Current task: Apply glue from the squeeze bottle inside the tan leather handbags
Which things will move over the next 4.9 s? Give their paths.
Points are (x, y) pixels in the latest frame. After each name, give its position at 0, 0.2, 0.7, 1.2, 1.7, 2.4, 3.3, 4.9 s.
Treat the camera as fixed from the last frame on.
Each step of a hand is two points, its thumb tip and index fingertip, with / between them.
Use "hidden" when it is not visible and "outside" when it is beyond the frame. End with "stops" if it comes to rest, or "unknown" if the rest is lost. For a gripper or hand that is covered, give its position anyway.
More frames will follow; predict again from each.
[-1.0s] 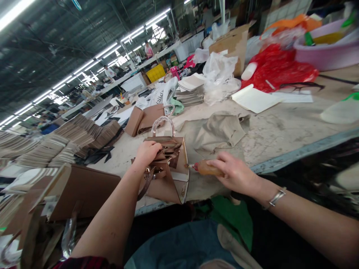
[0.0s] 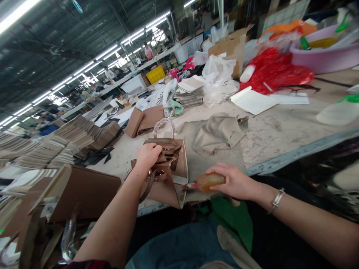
tan leather handbag: (165, 173) (163, 173) (161, 168) (164, 168) (165, 167) (165, 168) (154, 147) (154, 187)
amber glue squeeze bottle with red nozzle: (209, 182) (225, 166) (239, 156) (214, 161) (212, 163) (210, 169) (277, 129) (282, 143)
left hand: (158, 148)/(159, 155) (155, 147)/(155, 155) (152, 146)/(151, 151) (159, 144)/(157, 148) (160, 144)/(158, 148) (161, 144)/(159, 149) (154, 150)/(150, 151) (173, 235)/(179, 225)
right hand: (213, 186)/(207, 177) (226, 166)/(220, 153) (242, 161)/(241, 148) (225, 164)/(211, 155) (222, 164)/(208, 157) (219, 168)/(206, 162) (269, 135)/(278, 136) (170, 182)/(172, 184)

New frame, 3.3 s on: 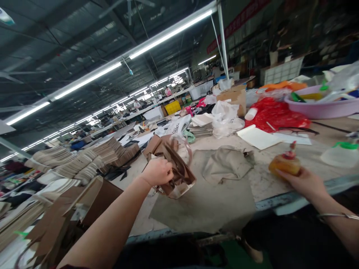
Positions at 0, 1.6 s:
tan leather handbag: (171, 169) (168, 206)
amber glue squeeze bottle with red nozzle: (284, 165) (274, 177)
left hand: (171, 171)/(167, 172) (182, 257)/(188, 249)
right hand: (274, 170)/(285, 172) (182, 203)/(183, 205)

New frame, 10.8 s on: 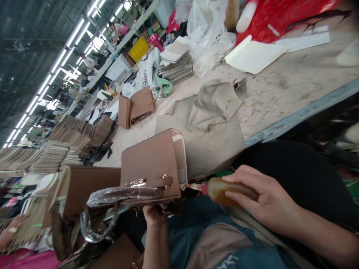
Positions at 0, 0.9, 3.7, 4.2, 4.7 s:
amber glue squeeze bottle with red nozzle: (227, 191) (226, 192) (220, 183) (218, 172) (216, 166)
right hand: (230, 189)/(224, 184) (227, 188)/(222, 183) (221, 180)/(215, 178) (220, 171)/(215, 169) (216, 163)/(212, 159)

